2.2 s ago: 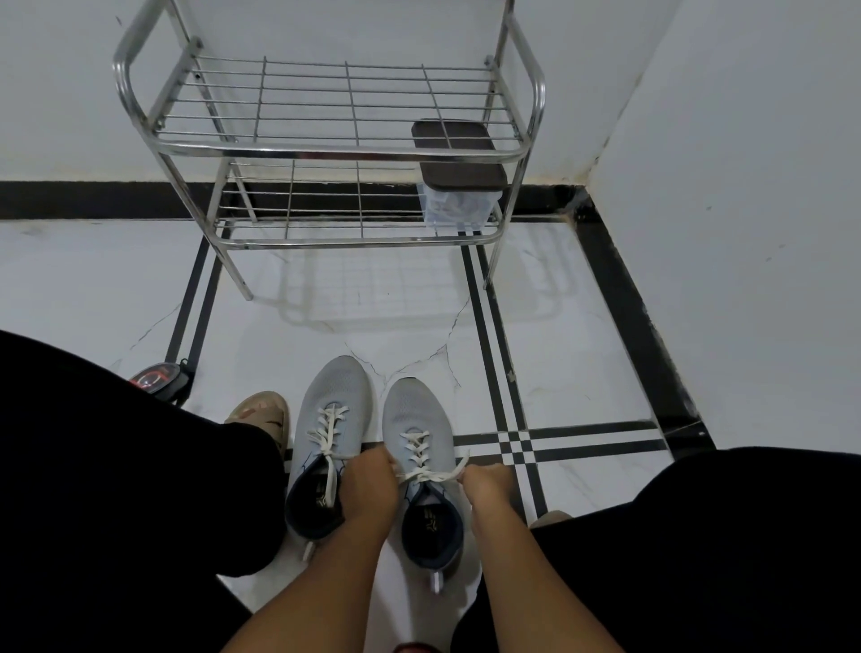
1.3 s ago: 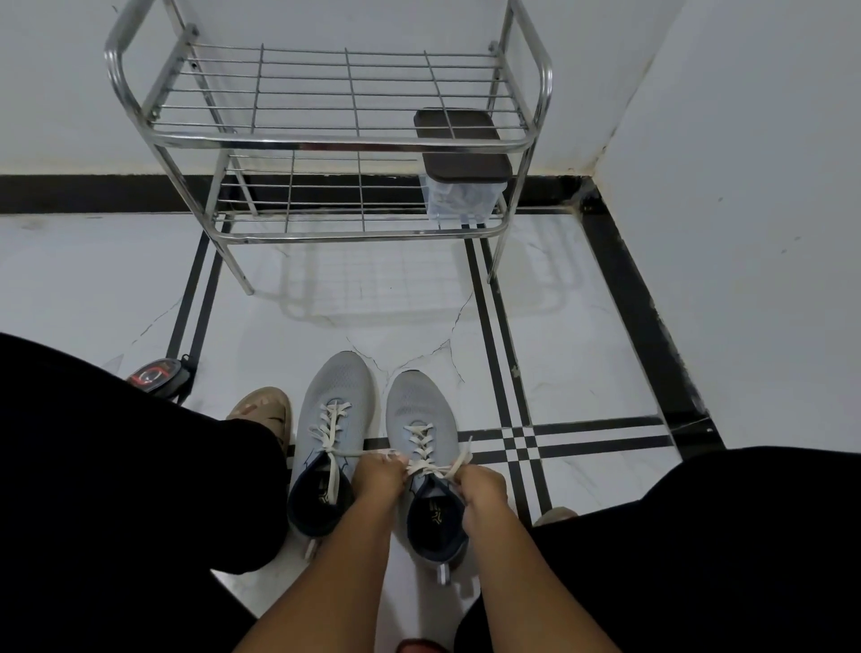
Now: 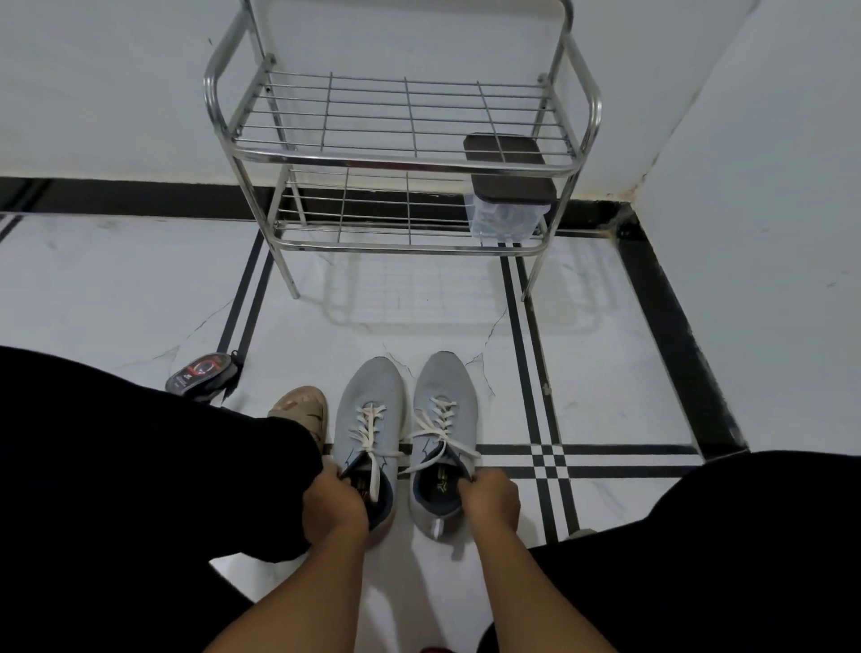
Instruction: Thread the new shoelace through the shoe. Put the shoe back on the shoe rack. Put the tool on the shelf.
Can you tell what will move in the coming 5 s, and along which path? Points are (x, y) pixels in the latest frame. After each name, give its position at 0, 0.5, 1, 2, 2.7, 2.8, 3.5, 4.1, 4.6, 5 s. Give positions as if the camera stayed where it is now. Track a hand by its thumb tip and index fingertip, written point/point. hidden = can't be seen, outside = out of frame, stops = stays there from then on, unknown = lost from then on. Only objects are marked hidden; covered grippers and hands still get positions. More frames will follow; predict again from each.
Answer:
grey sneaker (left foot): (367, 442) (378, 430) (376, 364) (280, 71) (297, 96) (299, 96) (302, 91) (306, 87) stops
grey sneaker (right foot): (443, 442) (444, 430) (451, 365) (388, 88) (381, 98) (380, 96) (381, 98) (383, 95) (380, 83) (387, 99)
white shoelace: (440, 429) (441, 411) (448, 353) outside outside outside outside outside outside outside
left hand: (335, 483)/(350, 490) (354, 462)/(359, 473) (342, 383)/(345, 392) (229, 8)/(211, 29) (258, 41)/(255, 57) (261, 46)/(256, 62) (308, 123)/(276, 72) (313, 116)/(274, 66) (280, 108)/(257, 127) (124, 79)/(128, 99)
right hand: (466, 484)/(470, 488) (471, 460)/(470, 472) (485, 395)/(483, 419) (427, 56)/(428, 69) (418, 74)/(425, 82) (414, 68)/(422, 81) (362, 118)/(395, 90) (369, 114)/(400, 101) (342, 126)/(388, 135) (246, 222)/(271, 218)

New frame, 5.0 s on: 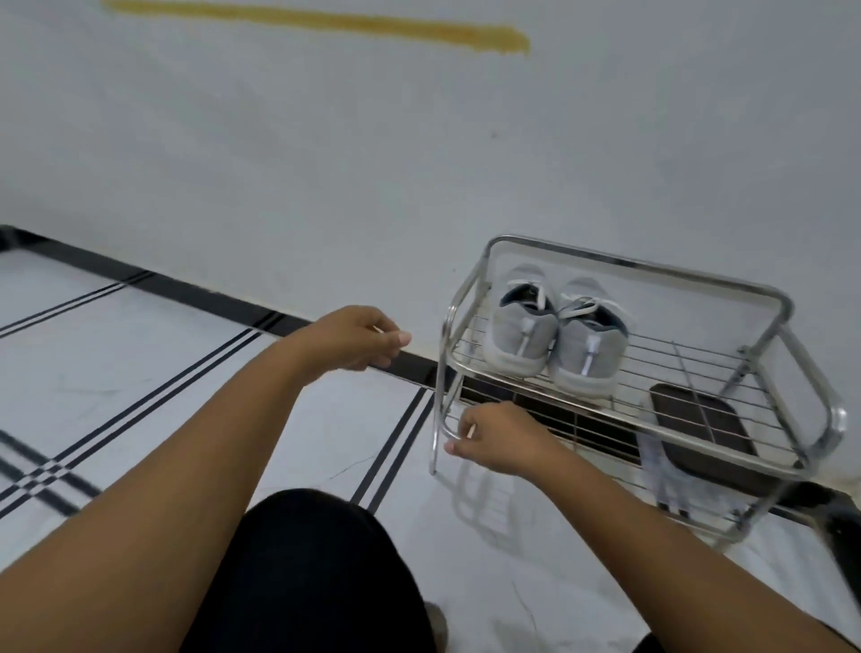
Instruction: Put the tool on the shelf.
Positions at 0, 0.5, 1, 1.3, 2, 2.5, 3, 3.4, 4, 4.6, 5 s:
black shoe-shine sponge with red label: (321, 534) (321, 534) (325, 532) (316, 527) (318, 526) (315, 447) (376, 300) (489, 227) (515, 143) outside outside
dark blue spray bottle: hidden (291, 604) (284, 607) (303, 599) (370, 541) (383, 452) (484, 320) (586, 225) (586, 124) outside outside
left hand: (409, 336)/(400, 341) (289, 549)/(278, 532) (316, 551)/(306, 517) (311, 547)/(294, 517) (317, 548)/(300, 531) (323, 470)/(305, 460) (384, 314)/(350, 288) (498, 234)/(454, 215) (527, 150)/(500, 139) outside outside
right hand: (441, 442)/(458, 438) (367, 552)/(378, 554) (305, 602)/(296, 579) (315, 580)/(309, 574) (359, 538)/(372, 537) (375, 460)/(388, 436) (462, 309)/(496, 275) (561, 233)/(586, 200) (565, 150)/(579, 128) outside outside

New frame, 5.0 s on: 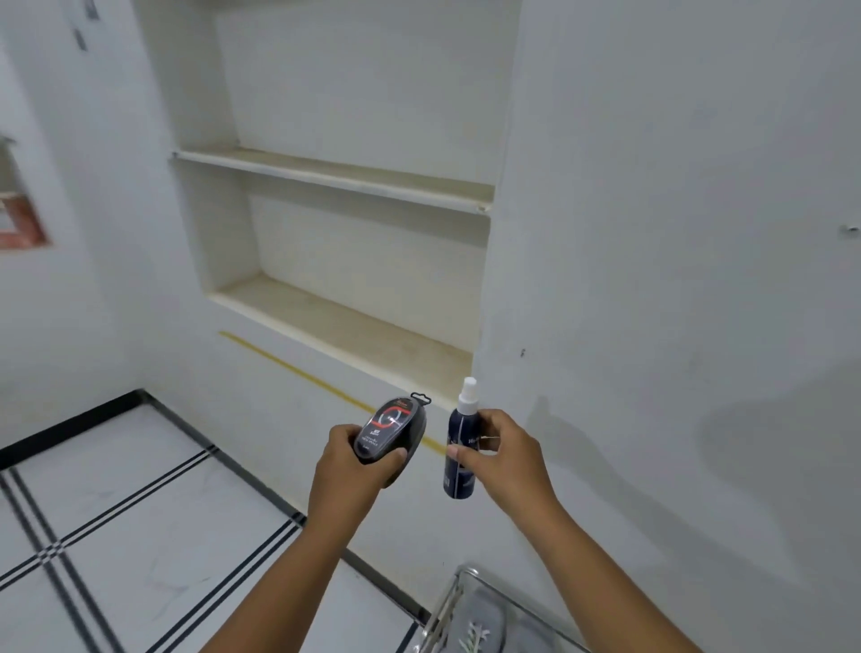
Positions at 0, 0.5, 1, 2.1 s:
black shoe-shine sponge with red label: (390, 431) (394, 358) (425, 350) (432, 354)
dark blue spray bottle: (461, 444) (434, 356) (455, 358) (461, 364)
left hand: (402, 452)/(368, 432) (402, 372)/(380, 363) (433, 364)/(411, 355) (420, 372)/(428, 346)
right hand: (449, 449)/(463, 425) (427, 359)/(438, 344) (450, 361)/(462, 350) (451, 379)/(462, 371)

